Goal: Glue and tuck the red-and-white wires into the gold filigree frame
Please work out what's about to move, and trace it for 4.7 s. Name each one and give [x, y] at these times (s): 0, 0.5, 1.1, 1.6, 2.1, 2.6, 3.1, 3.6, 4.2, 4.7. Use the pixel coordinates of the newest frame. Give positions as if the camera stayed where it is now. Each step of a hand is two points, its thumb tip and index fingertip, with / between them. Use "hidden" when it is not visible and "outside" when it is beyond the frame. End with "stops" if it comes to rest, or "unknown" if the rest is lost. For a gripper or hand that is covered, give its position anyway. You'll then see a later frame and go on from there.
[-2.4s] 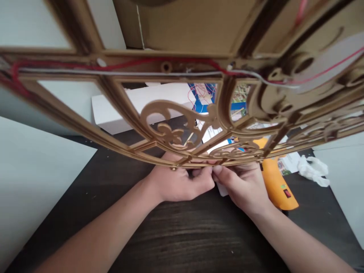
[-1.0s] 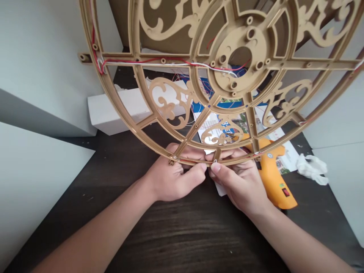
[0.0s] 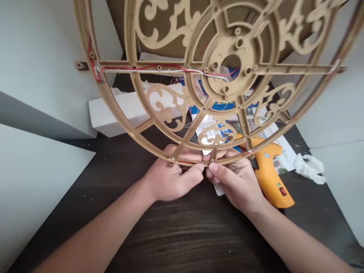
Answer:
gold filigree wheel frame with wires: [230, 67] [234, 70] [220, 77] [225, 74] [211, 81] [216, 77] [223, 76] [220, 78] [211, 81] [214, 81]
left hand: [207, 168]/[219, 178] [204, 164]/[227, 167] [211, 171]/[217, 186] [205, 167]/[229, 176] [211, 175]/[209, 189] [208, 170]/[217, 175] [206, 170]/[224, 177] [210, 169]/[213, 184] [212, 170]/[211, 182] [218, 176]/[215, 187]
right hand: [208, 164]/[208, 161] [205, 160]/[207, 160] [211, 165]/[209, 166] [207, 160]/[206, 161] [212, 172]/[210, 168] [207, 170]/[206, 162] [206, 169]/[203, 160] [209, 164]/[205, 162] [211, 160]/[205, 159] [215, 164]/[207, 163]

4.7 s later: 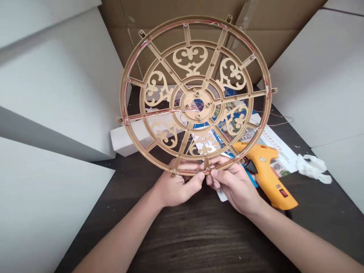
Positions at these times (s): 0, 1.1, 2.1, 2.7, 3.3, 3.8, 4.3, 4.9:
gold filigree wheel frame with wires: [197, 105] [208, 96] [208, 99] [209, 96] [208, 96] [209, 95] [207, 101] [202, 111]
left hand: [210, 178]/[210, 189] [189, 162]/[182, 173] [188, 162]/[188, 175] [189, 162]/[194, 169] [187, 162]/[190, 171] [187, 161]/[187, 172] [189, 165]/[185, 180] [192, 171]/[190, 176]
right hand: [208, 169]/[202, 169] [217, 166]/[212, 165] [217, 167]/[213, 167] [217, 168]/[214, 167] [218, 167]/[214, 167] [218, 167]/[214, 167] [221, 160]/[209, 169] [210, 171]/[201, 170]

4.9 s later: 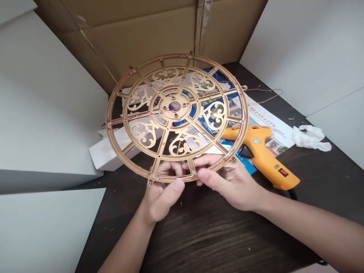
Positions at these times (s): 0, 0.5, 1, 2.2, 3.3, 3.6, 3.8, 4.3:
gold filigree wheel frame with wires: [175, 107] [169, 103] [186, 112] [188, 109] [178, 100] stops
left hand: [177, 177]/[179, 182] [176, 175]/[168, 184] [169, 170]/[173, 174] [186, 179]/[175, 183] [187, 175]/[178, 184] [187, 175]/[177, 185] [188, 175]/[178, 185] [191, 174]/[181, 187]
right hand: [196, 173]/[187, 173] [200, 179]/[182, 174] [199, 169]/[179, 174] [194, 190]/[182, 191] [198, 173]/[201, 168] [198, 173]/[201, 170] [199, 174]/[202, 169] [202, 173]/[203, 168]

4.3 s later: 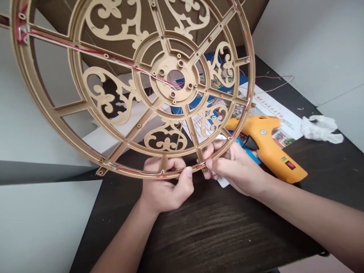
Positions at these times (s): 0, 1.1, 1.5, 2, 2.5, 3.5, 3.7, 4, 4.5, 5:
gold filigree wheel frame with wires: [176, 80] [175, 79] [174, 80] [173, 78] [171, 83] [171, 79] [171, 81] [172, 87] [180, 90] [184, 88]
left hand: [191, 168]/[179, 182] [191, 171]/[177, 182] [192, 170]/[179, 181] [192, 169]/[179, 181] [187, 169]/[176, 181] [190, 170]/[178, 183] [189, 170]/[177, 182] [181, 166]/[171, 179] [150, 158]/[152, 174] [188, 167]/[174, 183]
right hand: [203, 167]/[204, 161] [206, 170]/[206, 161] [207, 170]/[206, 161] [206, 169]/[207, 160] [203, 169]/[203, 163] [206, 168]/[205, 161] [205, 168]/[205, 160] [198, 166]/[199, 165] [202, 152]/[190, 161] [199, 166]/[197, 175]

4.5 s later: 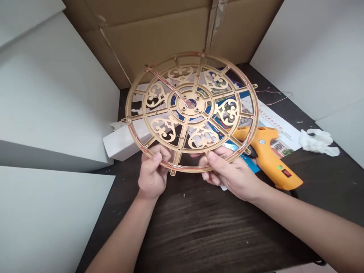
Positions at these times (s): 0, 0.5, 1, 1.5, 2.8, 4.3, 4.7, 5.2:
gold filigree wheel frame with wires: [191, 104] [194, 102] [195, 117] [215, 104] [229, 95] [234, 94] stops
left hand: [165, 154]/[164, 169] [194, 165]/[181, 178] [180, 163]/[171, 178] [189, 164]/[181, 168] [190, 161]/[184, 164] [191, 165]/[185, 164] [190, 165]/[184, 164] [196, 168]/[190, 162]
right hand: [206, 153]/[196, 160] [203, 163]/[201, 172] [209, 170]/[200, 182] [198, 169]/[201, 174] [196, 173]/[195, 171] [198, 174]/[199, 175] [197, 176]/[203, 180] [196, 175]/[196, 172]

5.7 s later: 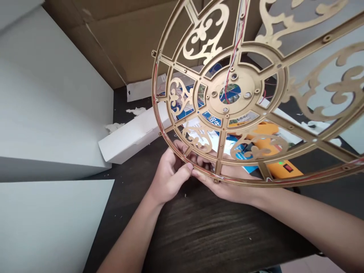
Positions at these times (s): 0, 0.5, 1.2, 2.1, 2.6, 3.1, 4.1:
gold filigree wheel frame with wires: [230, 93] [230, 91] [221, 95] [208, 89] [206, 100] [211, 91] [212, 95]
left hand: [195, 162]/[190, 156] [199, 162]/[190, 153] [186, 155]/[178, 149] [175, 155]/[169, 148] [192, 162]/[189, 154] [198, 165]/[204, 162] [201, 174]/[205, 162]
right hand: [194, 171]/[185, 160] [194, 169]/[190, 164] [191, 170]/[187, 168] [205, 162]/[210, 180] [205, 156]/[205, 171] [204, 165]/[210, 180] [204, 165]/[211, 178]

